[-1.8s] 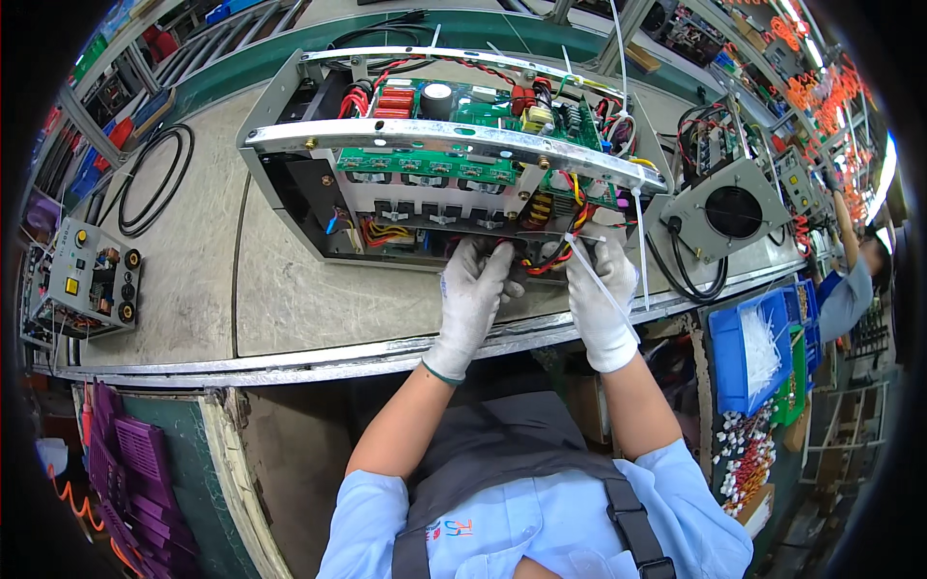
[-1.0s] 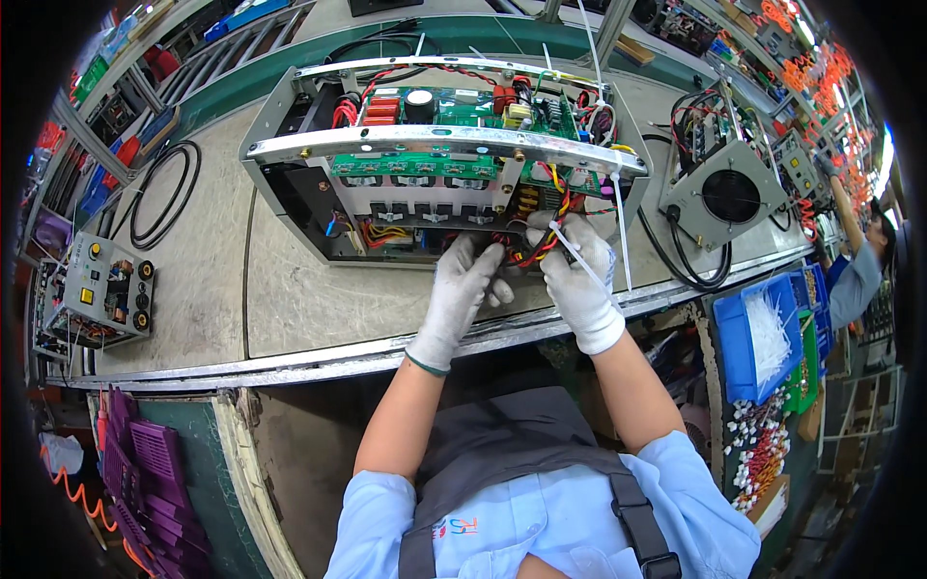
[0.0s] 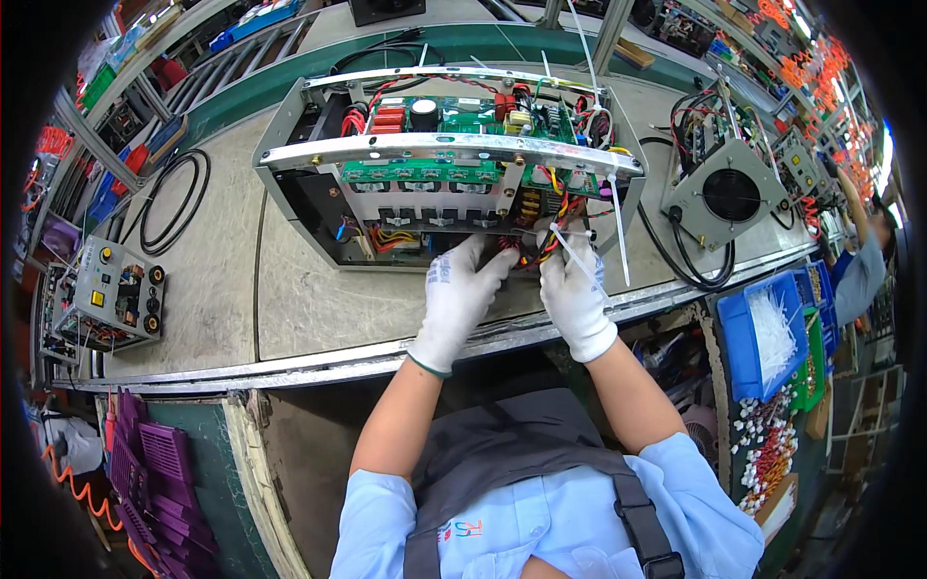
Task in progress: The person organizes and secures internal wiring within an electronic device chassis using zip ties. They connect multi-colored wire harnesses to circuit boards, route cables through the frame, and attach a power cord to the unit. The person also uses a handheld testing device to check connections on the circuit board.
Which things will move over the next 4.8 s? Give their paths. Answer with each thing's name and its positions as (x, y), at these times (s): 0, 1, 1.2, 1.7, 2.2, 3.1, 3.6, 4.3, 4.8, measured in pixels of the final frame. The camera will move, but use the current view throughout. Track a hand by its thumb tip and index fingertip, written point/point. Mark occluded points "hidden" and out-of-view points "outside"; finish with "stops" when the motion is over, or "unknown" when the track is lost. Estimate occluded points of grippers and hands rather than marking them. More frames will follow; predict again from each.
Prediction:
left hand: (509, 254)/(501, 251) (508, 249)/(497, 241) (506, 250)/(501, 245) (495, 248)/(491, 237) (469, 272)/(472, 250) (497, 267)/(498, 255) (499, 268)/(499, 256) (503, 268)/(501, 255) (498, 255)/(488, 249)
right hand: (544, 255)/(547, 240) (536, 254)/(521, 240) (530, 254)/(515, 240) (546, 254)/(551, 247) (521, 249)/(526, 242) (514, 263)/(523, 258) (514, 268)/(521, 258) (518, 269)/(521, 258) (508, 287)/(511, 281)

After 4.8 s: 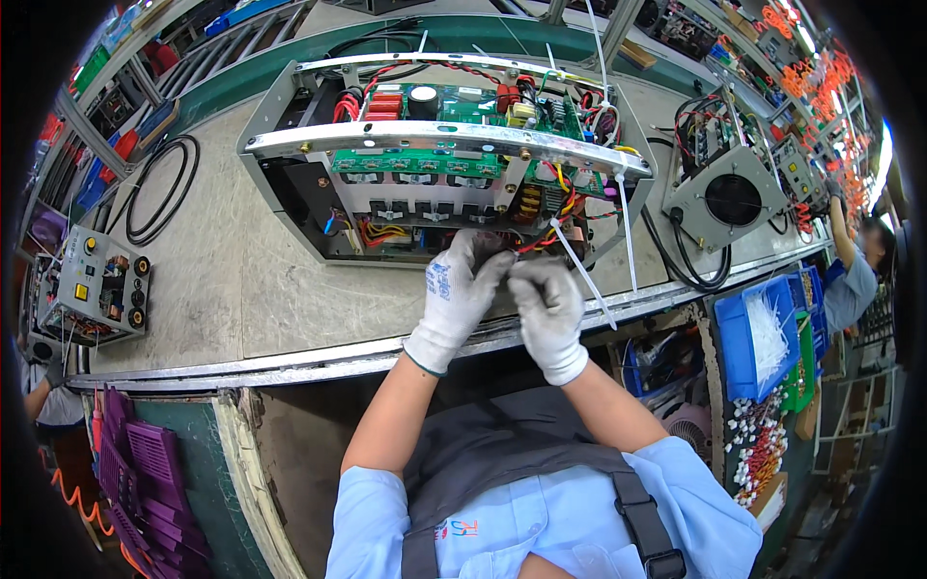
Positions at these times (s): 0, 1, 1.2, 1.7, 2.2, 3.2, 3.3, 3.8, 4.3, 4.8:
open welding machine chassis: (440, 164) (440, 164) (440, 164) (440, 164) (440, 164) (440, 164) (440, 164) (440, 164) (441, 144) (366, 138)
short white zip tie: (514, 256) hidden hidden (561, 271) (513, 257) (564, 263) (566, 274) (566, 274) (566, 274) hidden
left hand: (503, 251)/(493, 245) (497, 284)/(516, 259) (493, 284)/(507, 260) (488, 271)/(493, 263) (490, 234)/(493, 231) (515, 262)/(515, 260) (494, 284)/(497, 268) (493, 280)/(496, 244) (384, 298)/(373, 266) (534, 191)/(543, 169)
right hand: (513, 284)/(516, 279) (521, 245)/(516, 260) (521, 247)/(520, 259) (532, 250)/(528, 268) (521, 245)/(517, 257) (549, 247)/(552, 269) (553, 256)/(545, 270) (621, 281)/(637, 249) (543, 247)/(583, 204) (649, 230)/(693, 209)

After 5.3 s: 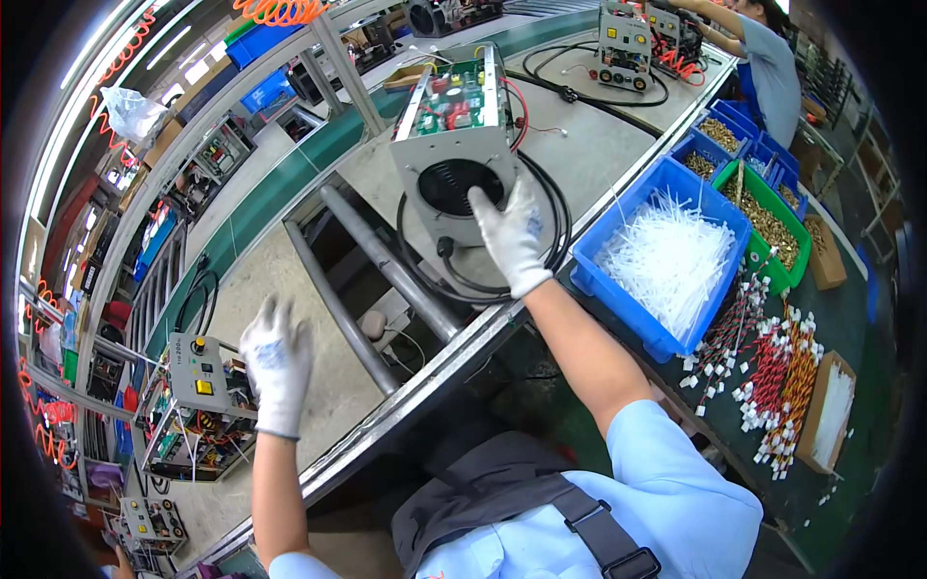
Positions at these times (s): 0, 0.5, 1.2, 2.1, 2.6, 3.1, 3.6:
open welding machine chassis with fan panel: (458, 142) (333, 246) (275, 316) (275, 330) (266, 317) (293, 259) (344, 230)
black power cord: (471, 275) (471, 275) (381, 384) (413, 361) (408, 384) (475, 379) (528, 338)
left hand: (298, 328)/(284, 302) (315, 297)/(296, 268) (209, 413)/(218, 418) (200, 425)/(217, 428) (230, 372)/(217, 367) (201, 268)/(194, 272) (361, 235)/(351, 229)
right hand: (470, 195)/(511, 159) (367, 363)/(373, 289) (389, 351)/(398, 339) (405, 269)/(416, 244) (396, 291)/(402, 281) (572, 315)/(563, 309) (668, 293)/(650, 238)

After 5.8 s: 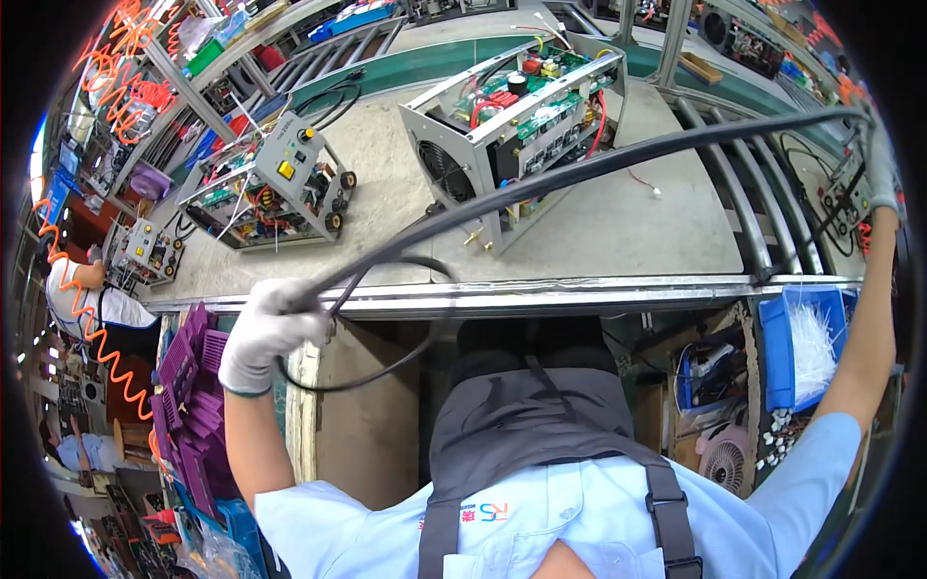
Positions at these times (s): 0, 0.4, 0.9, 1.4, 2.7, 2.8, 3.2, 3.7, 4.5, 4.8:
black power cord: (413, 253) (342, 267) (542, 359) (524, 391) (519, 347) (533, 332) (511, 331) (524, 316) (532, 297) (527, 300)
white zip tie: hidden hidden hidden hidden hidden (522, 357) (543, 345) (551, 348) (574, 294) (571, 296)
left hand: (322, 327)/(326, 312) (212, 302)/(235, 310) (430, 432)/(447, 393) (468, 418)/(472, 396) (493, 289)/(480, 234) (510, 260)/(502, 216) (547, 356)/(539, 338) (545, 361)/(543, 336) (562, 323)/(561, 333) (564, 320)/(561, 333)

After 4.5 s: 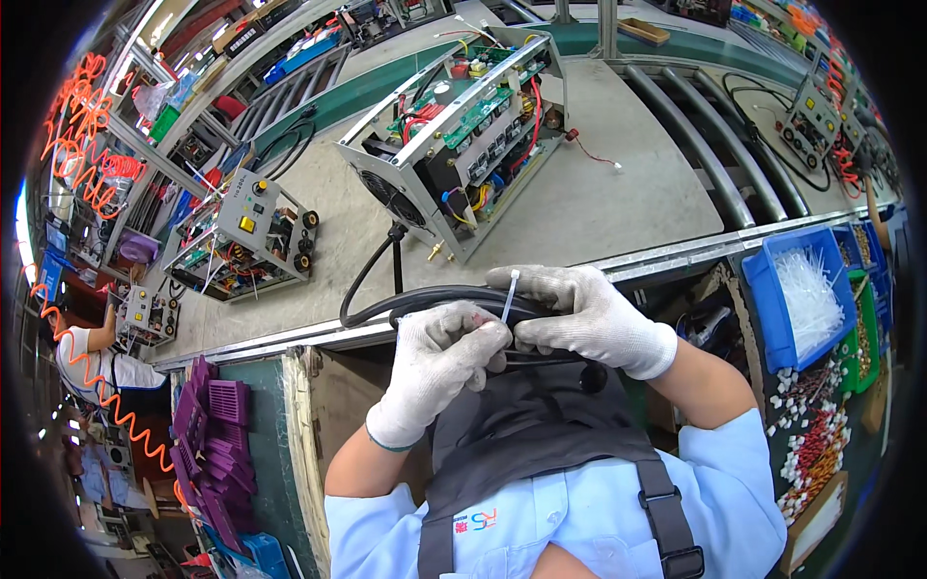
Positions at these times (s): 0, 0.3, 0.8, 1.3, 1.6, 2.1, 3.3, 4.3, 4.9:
open welding machine chassis with fan panel: (456, 138) (456, 138) (456, 138) (456, 138) (472, 136) (548, 127) (532, 190) stops
black power cord: (471, 307) (470, 309) (421, 337) (640, 183) (656, 84) stops
twisted wires with white connectors: hidden hidden hidden hidden hidden hidden (423, 199) (380, 143) (421, 135)
left hand: (499, 328)/(503, 338) (500, 325)/(504, 338) (505, 337)/(499, 313) (322, 158)/(318, 149) (374, 160)/(386, 167) (651, 236)/(599, 158) (389, 216)/(390, 143) (395, 134)/(415, 125) (428, 157)/(425, 136)
right hand: (519, 333)/(492, 281) (523, 335)/(495, 276) (527, 356)/(495, 311) (652, 87)/(629, 55) (452, 239)/(490, 162) (674, 117)/(656, 107) (583, 131)/(559, 79) (452, 142)/(438, 136) (438, 130)/(447, 146)

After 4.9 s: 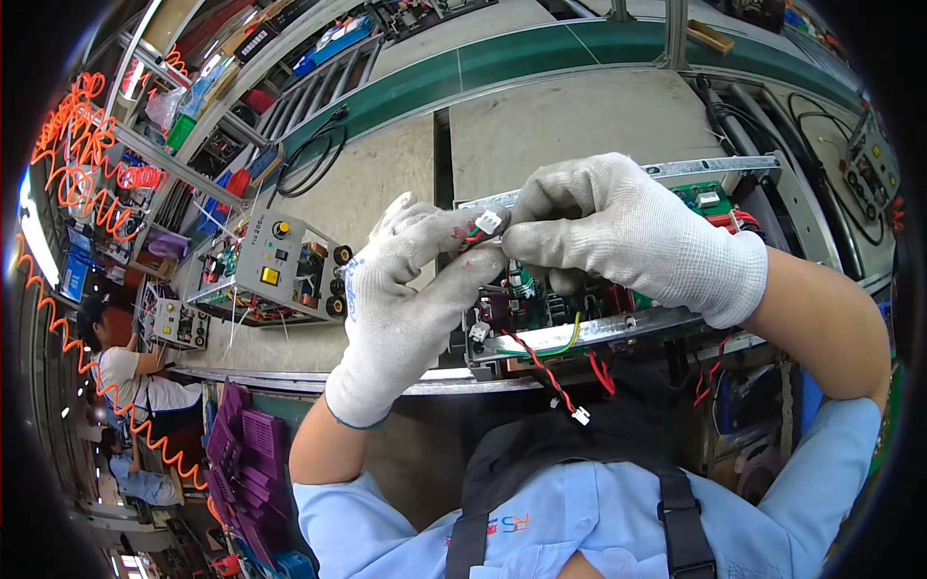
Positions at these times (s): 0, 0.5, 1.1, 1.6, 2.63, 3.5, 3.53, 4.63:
twisted wires with white connectors: (481, 232) (479, 303) (503, 238) (511, 272) (486, 214) (556, 327) (556, 328) (439, 220)
left hand: (490, 262)/(487, 232) (483, 316)/(491, 280) (482, 271)/(469, 252) (469, 277)/(486, 256) (499, 236)/(497, 225) (475, 319)/(488, 298) (475, 319)/(488, 299) (443, 198)/(462, 198)
right hand: (508, 240)/(517, 252) (519, 231)/(517, 222) (497, 199)/(498, 180) (505, 194)/(509, 189) (532, 222)/(520, 205) (553, 195)/(545, 198) (553, 194)/(547, 197) (563, 314)/(557, 277)

